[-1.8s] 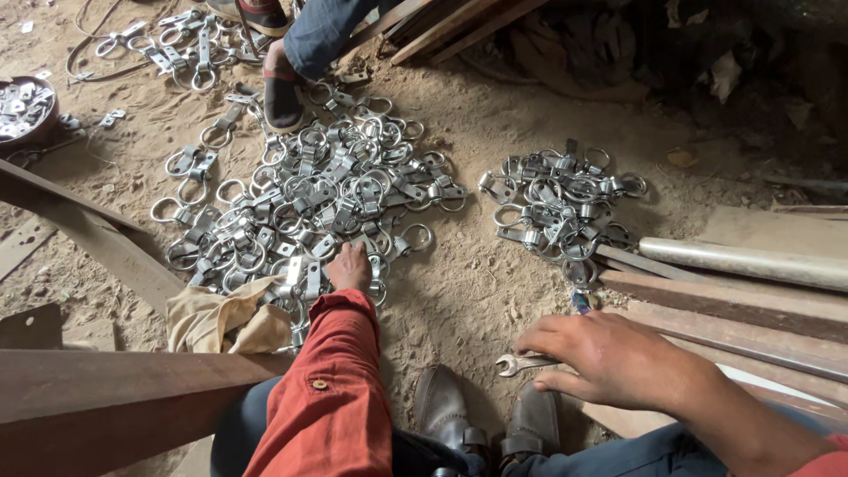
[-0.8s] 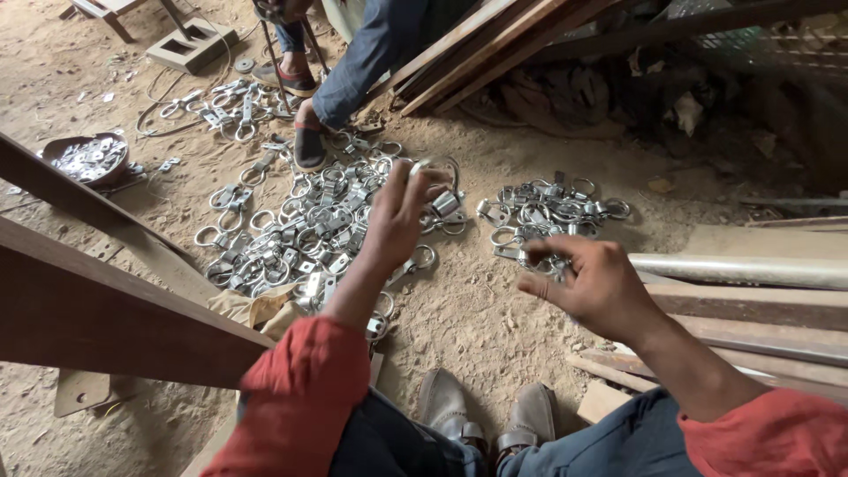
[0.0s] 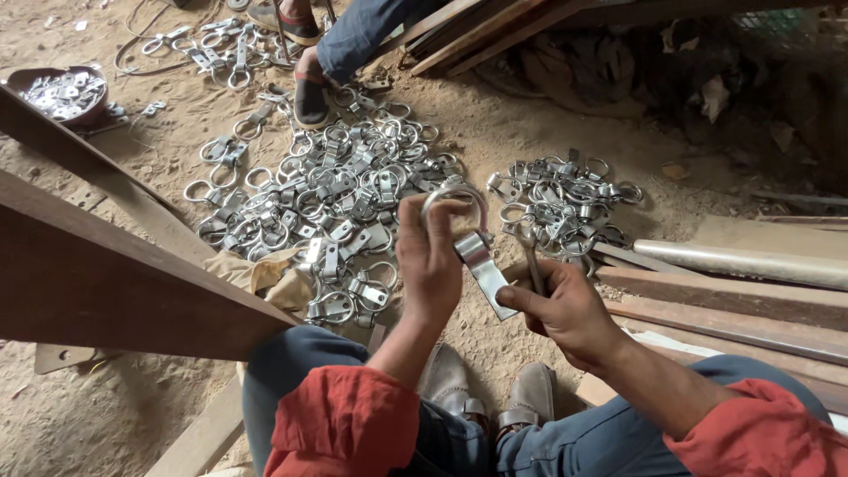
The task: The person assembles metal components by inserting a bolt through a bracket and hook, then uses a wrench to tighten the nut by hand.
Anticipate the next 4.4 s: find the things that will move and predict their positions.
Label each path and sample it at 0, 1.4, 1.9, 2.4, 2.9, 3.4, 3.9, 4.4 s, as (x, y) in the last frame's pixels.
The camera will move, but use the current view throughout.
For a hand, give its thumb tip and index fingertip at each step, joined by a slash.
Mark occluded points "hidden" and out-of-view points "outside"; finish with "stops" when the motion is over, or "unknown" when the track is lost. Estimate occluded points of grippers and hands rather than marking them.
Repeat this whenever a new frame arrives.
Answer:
open-ended steel wrench: (533, 265) (510, 287) (515, 283) (524, 284) (515, 290) (520, 289) (526, 272) (512, 289)
steel ring hook with bolted bracket: (470, 244) (468, 259) (472, 264) (471, 264) (472, 266) (475, 267) (470, 257) (468, 256)
left hand: (427, 208)/(445, 208) (422, 214)/(454, 239) (465, 220)/(468, 230) (465, 220)/(471, 227) (464, 224)/(464, 234) (467, 224)/(470, 234) (461, 216)/(461, 223) (455, 218)/(457, 225)
right hand: (500, 297)/(498, 290) (498, 293)/(497, 278) (508, 294)/(504, 274) (520, 294)/(512, 281) (507, 300)/(503, 281) (513, 298)/(509, 280) (515, 277)/(513, 265) (504, 295)/(494, 288)

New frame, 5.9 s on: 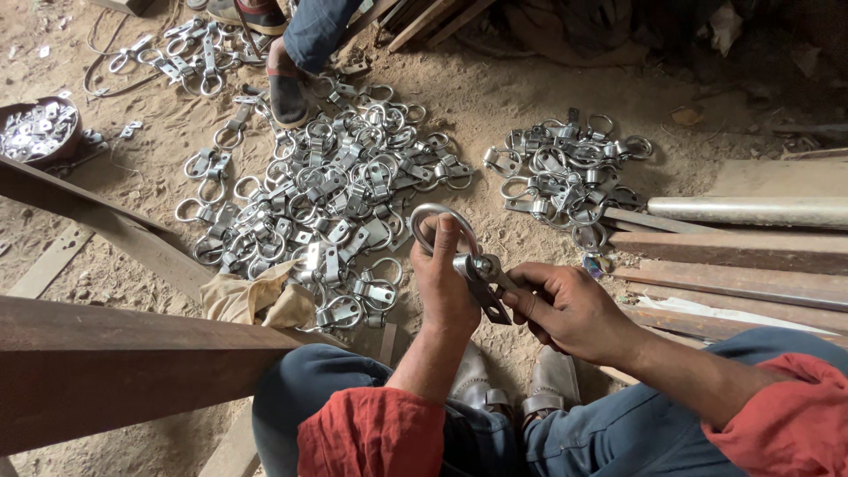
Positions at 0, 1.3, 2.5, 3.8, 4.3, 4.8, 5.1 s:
open-ended steel wrench: (517, 288) (514, 273) (519, 282) (520, 290) (519, 291) (517, 309) (517, 315)
steel ring hook with bolted bracket: (464, 261) (464, 255) (465, 263) (464, 271) (464, 275) stops
left hand: (444, 221)/(456, 231) (441, 211)/(454, 226) (444, 219)/(458, 238) (440, 231)/(459, 241) (436, 235)/(456, 248) (436, 237)/(462, 244) (427, 240)/(463, 247)
right hand: (503, 295)/(501, 307) (505, 280)/(497, 274) (505, 290)/(502, 291) (506, 302)/(503, 288) (504, 303)/(503, 295) (511, 316)/(524, 343) (518, 299)/(536, 350)

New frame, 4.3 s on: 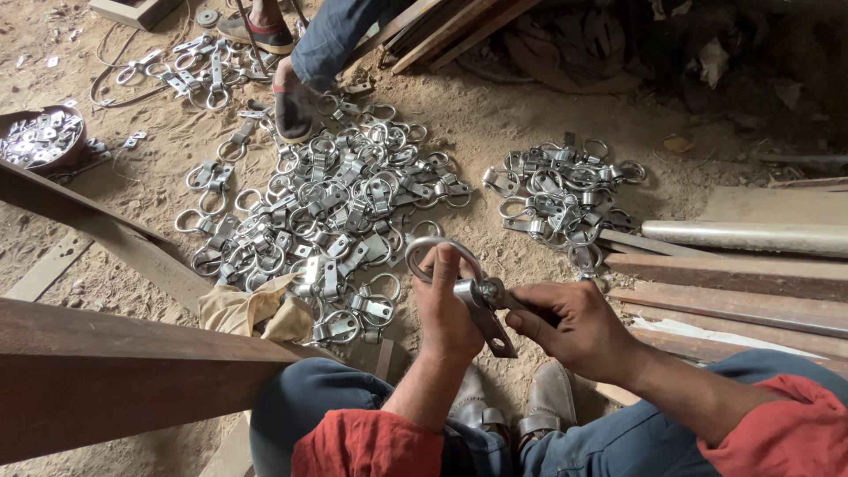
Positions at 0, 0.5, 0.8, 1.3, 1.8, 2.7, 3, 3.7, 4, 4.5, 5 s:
open-ended steel wrench: (522, 307) (520, 326) (520, 332) (527, 330) (523, 326) (575, 267) (703, 245) (537, 283) (596, 230) (602, 220) (592, 239)
steel ring hook with bolted bracket: (468, 290) (471, 295) (470, 296) (476, 298) (481, 294) (473, 266) (471, 264) (464, 268) (466, 260) (472, 271) (457, 276)
left hand: (441, 250)/(461, 263) (442, 252)/(467, 260) (433, 255)/(467, 263) (442, 259)/(475, 280) (443, 247)/(477, 256) (419, 238)/(468, 230) (403, 238)/(461, 227) (389, 227)/(449, 194) (415, 224)/(475, 200) (441, 244)/(483, 212) (399, 223)/(461, 201)
right hand: (508, 320)/(506, 311) (515, 332)/(526, 360) (521, 316)/(539, 367) (523, 317)/(558, 364) (518, 318)/(554, 358) (571, 248)/(551, 231) (603, 280)/(569, 265) (545, 297)/(526, 306) (599, 262)/(594, 270) (605, 237)/(586, 245) (610, 284)/(589, 269)

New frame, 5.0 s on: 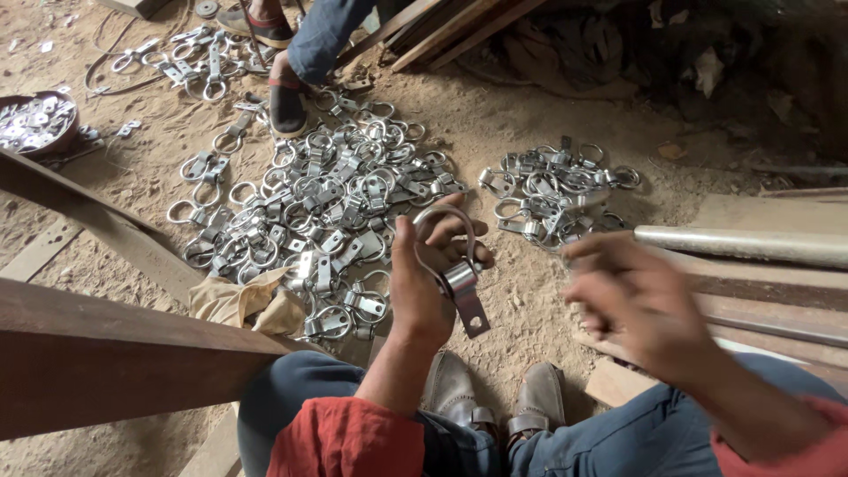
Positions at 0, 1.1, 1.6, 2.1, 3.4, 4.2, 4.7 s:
open-ended steel wrench: (592, 238) (533, 268) (565, 236) (550, 247) (627, 196) (515, 284) (523, 289)
steel ring hook with bolted bracket: (457, 272) (474, 277) (467, 263) (467, 284) (497, 289) hidden hidden
left hand: (401, 217)/(463, 198) (405, 227)/(458, 210) (422, 221)/(481, 212) (415, 233)/(466, 221) (501, 294)/(492, 298) (523, 377)/(518, 356) (532, 379)/(526, 352)
right hand: (609, 283)/(589, 268) (541, 280)/(529, 308) (574, 252)/(549, 273) (562, 263)/(545, 279) (630, 218)/(606, 243) (528, 309)/(519, 339) (529, 312)/(519, 332)

